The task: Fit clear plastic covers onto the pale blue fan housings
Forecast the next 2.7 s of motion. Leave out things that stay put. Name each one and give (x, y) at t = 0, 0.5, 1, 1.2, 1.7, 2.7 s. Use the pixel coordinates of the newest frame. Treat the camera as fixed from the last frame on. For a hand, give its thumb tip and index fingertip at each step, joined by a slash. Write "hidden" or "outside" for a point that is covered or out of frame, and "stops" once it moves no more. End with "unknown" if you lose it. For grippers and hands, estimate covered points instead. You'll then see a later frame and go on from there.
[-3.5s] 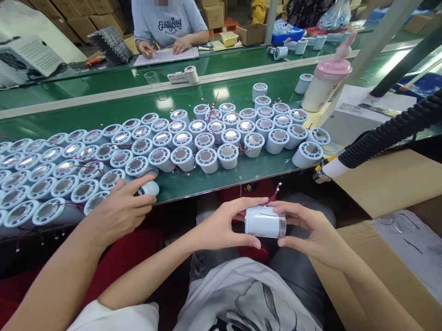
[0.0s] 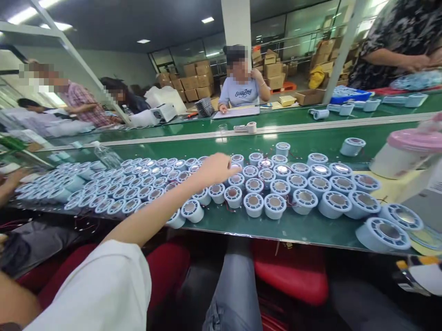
pale blue fan housing: (233, 196) (230, 211) (232, 238) (263, 284) (293, 285) (312, 299)
clear plastic cover: hidden hidden (329, 329) (304, 295) (321, 300) (328, 311)
left hand: (244, 169)/(232, 170) (240, 223)/(236, 201) (233, 219)/(242, 236) (273, 257)/(277, 273) (304, 301)/(306, 279) outside/(323, 277)

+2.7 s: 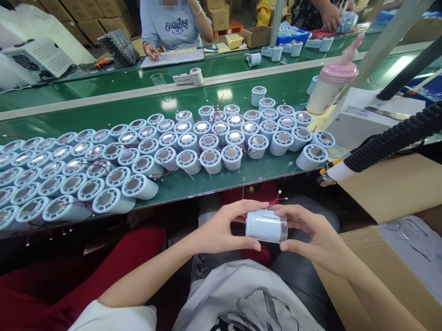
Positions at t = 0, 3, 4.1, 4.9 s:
pale blue fan housing: (262, 225) (306, 82) stops
clear plastic cover: (276, 227) (305, 84) stops
pale blue fan housing: hidden (259, 206) (257, 211) (255, 229)
left hand: (263, 253)/(270, 205) (265, 197)/(267, 192) (266, 218)/(267, 204) (264, 215)/(266, 224)
right hand: (278, 244)/(273, 216) outside (275, 223)/(272, 214) (285, 226)/(272, 215)

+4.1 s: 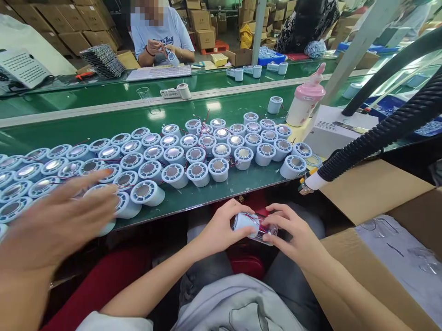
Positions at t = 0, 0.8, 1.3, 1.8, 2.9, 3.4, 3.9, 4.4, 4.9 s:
pale blue fan housing: (246, 224) (246, 244) (254, 231) (260, 234) (280, 260) (290, 292) (288, 312) (279, 319) (279, 320)
clear plastic cover: (267, 229) (269, 233) (270, 236) (272, 237) (293, 263) (304, 295) (302, 317) (293, 322) (294, 326)
left hand: (256, 231)/(256, 217) (254, 227)/(256, 237) (262, 258)/(265, 223) (263, 255)/(263, 216) (276, 298)/(287, 237) outside/(296, 267) outside/(294, 288) outside/(280, 290) outside/(277, 283)
right hand: (264, 236)/(261, 226) (274, 238)/(262, 227) (271, 230)/(273, 240) (273, 256)/(268, 232) (301, 255)/(289, 241) (309, 266)/(295, 274) (298, 270)/(283, 304) (301, 285)/(274, 321) outside/(292, 305)

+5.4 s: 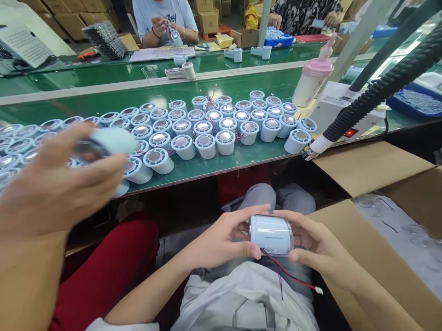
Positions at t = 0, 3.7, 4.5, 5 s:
pale blue fan housing: (269, 234) (218, 67) stops
clear plastic cover: (279, 236) (216, 69) stops
pale blue fan housing: (206, 145) (207, 190) (228, 203) (239, 201)
left hand: (269, 261)/(272, 209) (205, 163)/(214, 178) (233, 196)/(239, 196) (242, 219)/(245, 185)

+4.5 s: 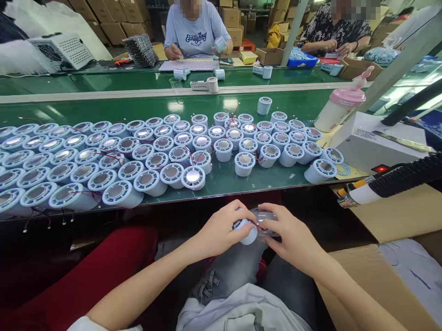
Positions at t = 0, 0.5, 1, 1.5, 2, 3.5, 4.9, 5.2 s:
pale blue fan housing: (245, 231) (258, 232) (259, 234) (262, 237) (264, 239) hidden (247, 100) (247, 100)
clear plastic cover: (266, 223) (271, 232) (272, 236) (274, 239) (275, 241) hidden (247, 103) (247, 103)
pale blue fan housing: (193, 177) (193, 177) (193, 177) (193, 177) (193, 177) (193, 177) (198, 183) (246, 229)
left hand: (253, 226)/(258, 226) (262, 257)/(265, 215) (262, 262)/(266, 212) (260, 269)/(268, 219) (260, 268)/(270, 219) unknown
right hand: (268, 236)/(259, 230) (274, 222)/(278, 233) (273, 255)/(270, 227) (277, 247)/(271, 224) (278, 223)/(271, 230) (320, 218)/(309, 208) unknown

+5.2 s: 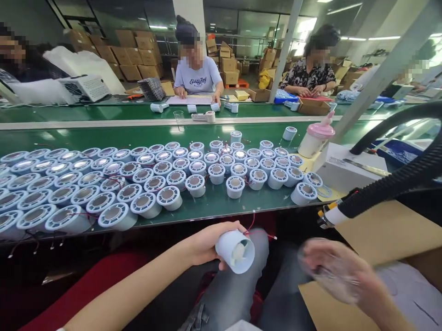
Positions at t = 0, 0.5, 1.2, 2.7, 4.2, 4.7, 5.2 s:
pale blue fan housing: (235, 251) (243, 256) (249, 258) (256, 274) hidden (221, 138) (221, 138)
clear plastic cover: hidden (263, 250) (261, 262) (267, 275) hidden (221, 141) (221, 141)
pale blue fan housing: hidden hidden (198, 199) (198, 199) (198, 199) (198, 199) (213, 248)
left hand: (240, 223)/(246, 238) (250, 255)/(255, 252) (251, 271)/(253, 237) (252, 306)/(261, 252) unknown

